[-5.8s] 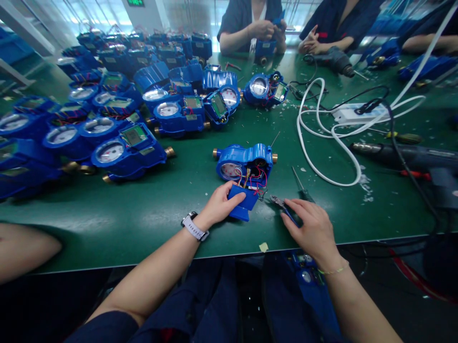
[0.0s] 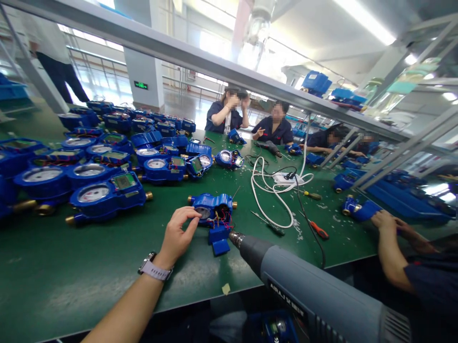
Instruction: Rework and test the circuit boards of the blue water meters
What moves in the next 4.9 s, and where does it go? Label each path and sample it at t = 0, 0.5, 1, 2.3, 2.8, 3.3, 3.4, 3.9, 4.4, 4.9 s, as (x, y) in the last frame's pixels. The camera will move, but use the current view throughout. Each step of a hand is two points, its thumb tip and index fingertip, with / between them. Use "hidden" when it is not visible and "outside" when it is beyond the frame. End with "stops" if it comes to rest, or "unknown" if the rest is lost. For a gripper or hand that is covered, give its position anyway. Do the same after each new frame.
grey heat gun: hidden (317, 229) hidden (270, 200) stops
left hand: (197, 218)/(200, 218) (205, 224)/(208, 222) (212, 233)/(207, 218) (212, 232)/(212, 210) (213, 231)/(213, 209) (211, 233)/(212, 211) (211, 233)/(212, 211) (212, 234)/(214, 213) (210, 233)/(208, 212) (222, 232)/(223, 232)

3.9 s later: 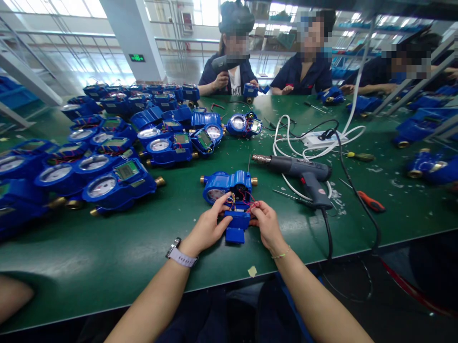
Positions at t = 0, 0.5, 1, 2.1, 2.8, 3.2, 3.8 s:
left hand: (230, 218)/(230, 194) (229, 217)/(223, 193) (241, 216)/(242, 215) (239, 216)/(239, 219) (238, 216)/(239, 218) (241, 218)/(242, 219) (241, 219)/(240, 220)
right hand: (249, 203)/(247, 207) (244, 209)/(243, 212) (240, 215)/(240, 220) (241, 214)/(242, 218) (240, 218)/(242, 221) (242, 218)/(241, 221) (246, 215)/(245, 217)

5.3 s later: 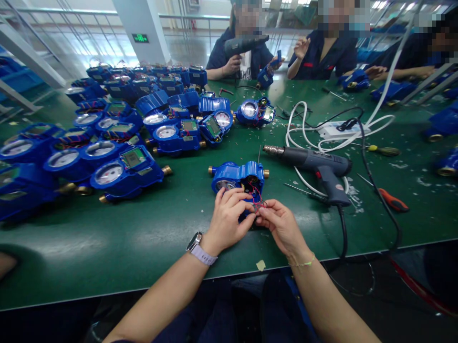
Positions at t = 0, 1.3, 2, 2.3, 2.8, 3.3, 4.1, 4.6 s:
left hand: (254, 214)/(255, 213) (243, 202)/(244, 205) (252, 207)/(255, 200) (254, 207)/(253, 208) (251, 207)/(252, 203) (256, 209)/(256, 209) (251, 206)/(252, 210) (251, 208)/(253, 211)
right hand: (258, 207)/(259, 208) (266, 200)/(264, 206) (259, 207)/(260, 206) (256, 206)/(256, 206) (262, 205)/(261, 207) (259, 208)/(259, 207) (254, 210)/(254, 212) (259, 214)/(256, 209)

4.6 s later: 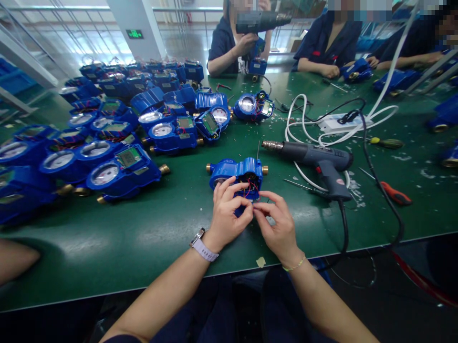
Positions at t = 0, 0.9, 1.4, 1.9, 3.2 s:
left hand: (249, 205)/(251, 208) (235, 193)/(239, 200) (251, 210)/(253, 209) stops
right hand: (258, 211)/(254, 206) (258, 210)/(255, 211) (259, 211)/(255, 212) (259, 211)/(256, 213) (275, 200)/(264, 206)

